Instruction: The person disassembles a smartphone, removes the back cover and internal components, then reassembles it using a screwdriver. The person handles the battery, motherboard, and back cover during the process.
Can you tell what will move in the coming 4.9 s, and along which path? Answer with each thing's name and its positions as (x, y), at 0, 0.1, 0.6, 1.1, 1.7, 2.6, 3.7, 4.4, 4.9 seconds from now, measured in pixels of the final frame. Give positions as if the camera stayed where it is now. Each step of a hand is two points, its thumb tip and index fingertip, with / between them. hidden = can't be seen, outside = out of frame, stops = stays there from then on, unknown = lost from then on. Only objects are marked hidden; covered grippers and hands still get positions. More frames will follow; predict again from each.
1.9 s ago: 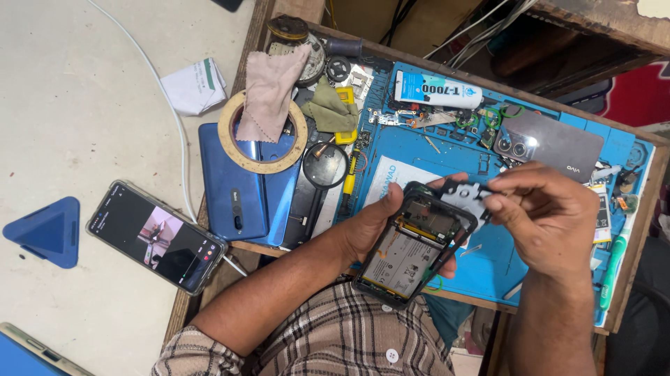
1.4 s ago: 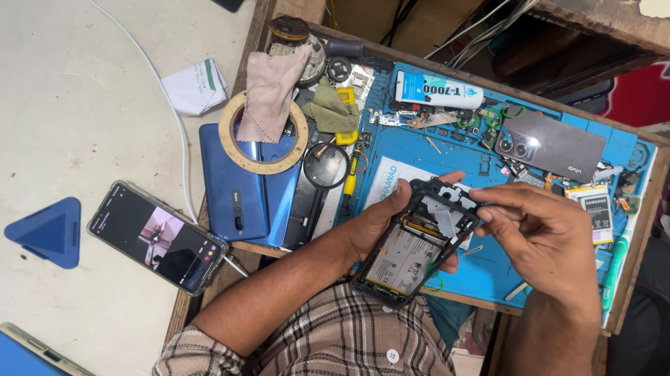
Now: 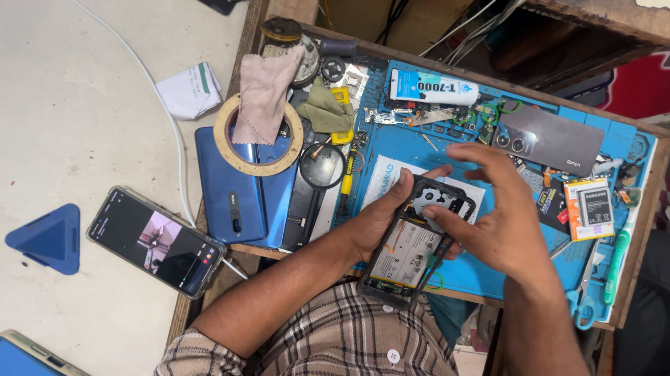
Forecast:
opened black smartphone: (415, 242) (415, 243) (414, 239) (411, 230) (412, 228) (413, 233) (408, 234) (410, 229) (412, 226)
black and silver motherboard cover: (438, 206) (439, 205) (437, 206) (420, 189) (420, 190) (427, 195) (426, 188) stops
black plastic phone frame: (419, 244) (418, 244) (417, 239) (413, 230) (414, 228) (418, 233) (429, 230) (429, 224) (422, 221)
left hand: (398, 170)/(451, 172) (397, 170)/(454, 185) (392, 166)/(453, 203) (403, 182)/(442, 179) (380, 158)/(443, 162) (393, 164)/(449, 172) (390, 165)/(442, 178) (390, 164)/(449, 178) (388, 159)/(449, 181)
right hand: (431, 211)/(453, 157) (426, 209)/(435, 158) (422, 200)/(428, 177) (447, 191)/(455, 160) (425, 223)/(430, 200) (419, 232)/(426, 209) (428, 209)/(430, 192) (424, 227)/(433, 206) (416, 232)/(422, 212)

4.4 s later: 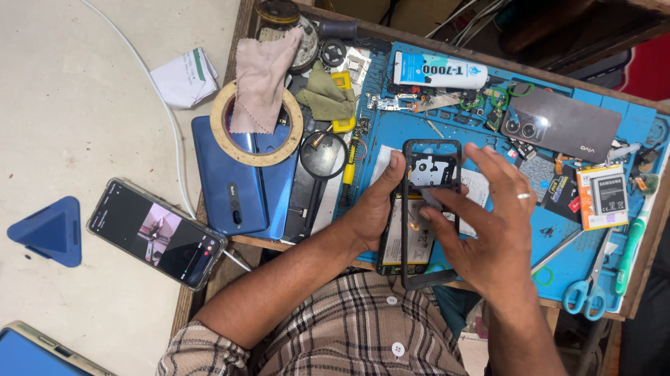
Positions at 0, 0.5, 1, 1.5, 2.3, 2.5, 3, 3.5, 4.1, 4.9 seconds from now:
opened black smartphone: (412, 219) (415, 217) (415, 220) (413, 222) (413, 224) (414, 223) (415, 234) (416, 232) (416, 234) (393, 189)
black and silver motherboard cover: (432, 173) (431, 177) (427, 181) (425, 182) (426, 184) (430, 183) (431, 194) (430, 194) (429, 196) (381, 147)
black plastic phone frame: (431, 214) (424, 211) (416, 218) (415, 222) (414, 223) (415, 223) (415, 234) (416, 232) (416, 234) (393, 189)
left hand: (391, 152)/(453, 166) (389, 147)/(453, 169) (389, 151)/(447, 177) (415, 192)/(447, 191) (381, 148)/(447, 183) (382, 149)/(449, 189) (407, 203)/(450, 200) (405, 205)/(450, 160) (402, 212)/(440, 154) (368, 169)/(378, 99)
right hand: (427, 217)/(436, 195) (418, 223)/(424, 202) (429, 191)/(447, 147) (430, 193)/(438, 160) (424, 187)/(433, 152) (417, 193)/(427, 152) (431, 189)/(426, 154) (466, 182)/(466, 178) (468, 185)/(463, 182) (446, 236)/(439, 249)

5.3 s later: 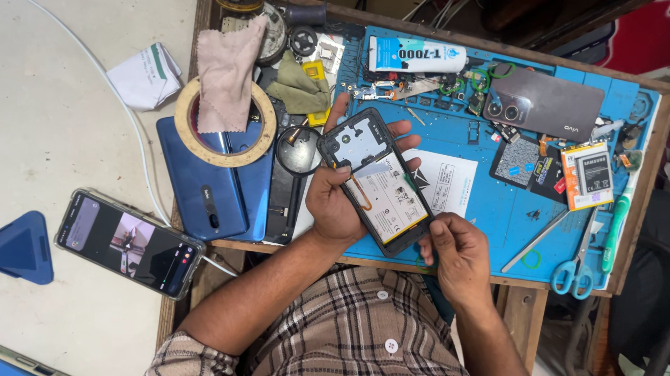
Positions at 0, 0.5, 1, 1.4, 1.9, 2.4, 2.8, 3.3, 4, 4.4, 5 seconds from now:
opened black smartphone: (377, 183) (374, 180) (374, 172) (376, 168) (400, 186) (400, 178) (404, 176) (407, 176) (403, 176) (414, 185) (405, 185)
black and silver motherboard cover: (358, 143) (352, 140) (346, 135) (345, 130) (388, 143) (392, 139) (400, 141) (406, 143) (396, 141) (409, 149) (402, 147)
black plastic phone frame: (377, 183) (374, 180) (374, 172) (376, 168) (400, 186) (400, 178) (404, 176) (407, 176) (403, 176) (414, 185) (405, 185)
left hand: (345, 170)/(346, 93) (342, 169)/(339, 93) (338, 165)/(338, 90) (337, 162)/(335, 83) (369, 171)/(397, 89) (379, 164)/(402, 88) (390, 167)/(405, 90) (394, 172)/(408, 91) (382, 167)/(398, 85) (388, 170)/(421, 96) (377, 167)/(417, 96)
right hand: (437, 224)/(426, 236) (430, 234)/(412, 250) (432, 222)/(415, 237) (413, 236)/(397, 249) (473, 215)/(461, 211) (436, 196)/(444, 177) (430, 198)/(434, 177) (436, 190)/(444, 178) (434, 198)/(439, 177) (447, 187)/(448, 179) (434, 194)/(435, 187)

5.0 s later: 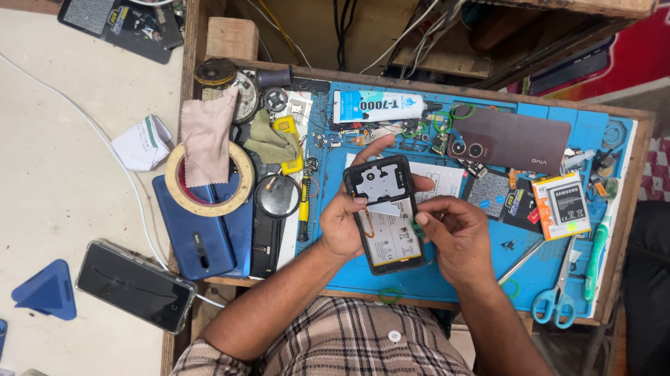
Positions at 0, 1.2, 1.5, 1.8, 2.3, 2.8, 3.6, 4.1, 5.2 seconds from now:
opened black smartphone: (385, 215) (408, 207) (402, 212) (426, 201) (423, 210) (426, 213) (473, 202) (427, 255) (424, 224)
black and silver motherboard cover: (379, 182) (380, 179) (388, 178) (401, 178) hidden hidden (470, 161) hidden hidden
black plastic phone frame: (385, 215) (408, 207) (402, 212) (426, 201) (423, 210) (426, 213) (473, 202) (427, 255) (424, 224)
white paper sleeve with diamond logo: (419, 186) (419, 186) (419, 186) (419, 186) (419, 186) (419, 186) (408, 227) (418, 235) (418, 235)
left hand: (357, 202)/(389, 135) (358, 198)/(393, 147) (366, 210)/(401, 148) (375, 196)/(373, 135) (399, 208)/(402, 191) (399, 208)/(399, 197) (393, 234)/(404, 181) (398, 245)/(405, 218) (391, 211)/(394, 202)
right hand: (420, 219)/(420, 212) (462, 237)/(460, 229) (421, 229)/(422, 213) (436, 220)/(448, 205) (440, 223)/(435, 204) (438, 227)/(436, 205) (490, 205)/(473, 191) (435, 235)/(411, 248) (433, 228)/(440, 220)

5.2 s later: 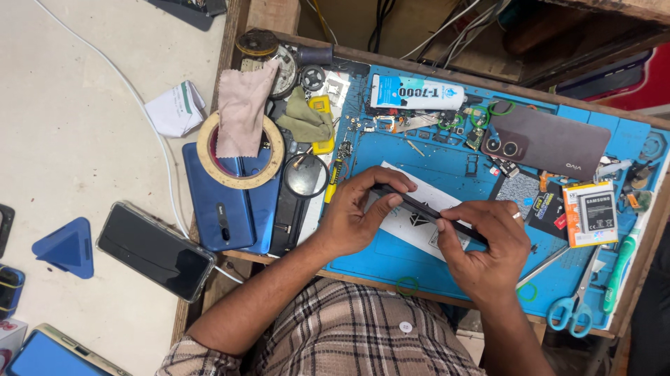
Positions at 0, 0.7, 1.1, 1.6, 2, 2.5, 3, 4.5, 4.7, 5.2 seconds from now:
left hand: (399, 200)/(403, 191) (391, 196)/(396, 182) (415, 212)/(407, 194) (411, 211)/(403, 192) (407, 203)/(406, 167) (417, 200)/(418, 163) (412, 199)/(417, 174) (406, 195)/(409, 174) (407, 198)/(412, 178) (404, 195)/(414, 177)
right hand: (441, 222)/(449, 214) (445, 219)/(452, 213) (476, 230)/(484, 223) (491, 242)/(498, 226) (469, 236)/(480, 221) (487, 229)/(488, 224) (486, 231)/(490, 223) (481, 224)/(489, 202) (479, 223)/(485, 201) (487, 226)/(494, 206)

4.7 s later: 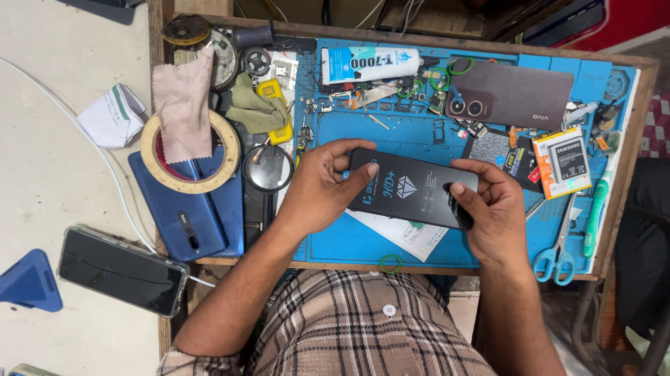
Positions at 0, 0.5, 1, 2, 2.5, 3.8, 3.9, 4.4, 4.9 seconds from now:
opened black smartphone: (412, 189) (417, 186) (422, 193) (396, 201) (399, 202) (399, 198) (399, 198) (389, 197) (395, 200)
left hand: (375, 170)/(378, 148) (371, 167)/(381, 147) (363, 154)/(380, 131) (389, 175)/(373, 114) (415, 172)/(401, 134) (414, 169)/(400, 130) (414, 169)/(400, 129) (405, 165)/(388, 131) (405, 165)/(393, 135)
right hand: (453, 185)/(457, 162) (461, 188)/(466, 166) (452, 216)/(432, 188) (432, 213)/(391, 204) (442, 185)/(434, 184) (434, 181)/(435, 177) (432, 182)/(434, 178) (424, 192)/(424, 184) (433, 177)/(431, 172)

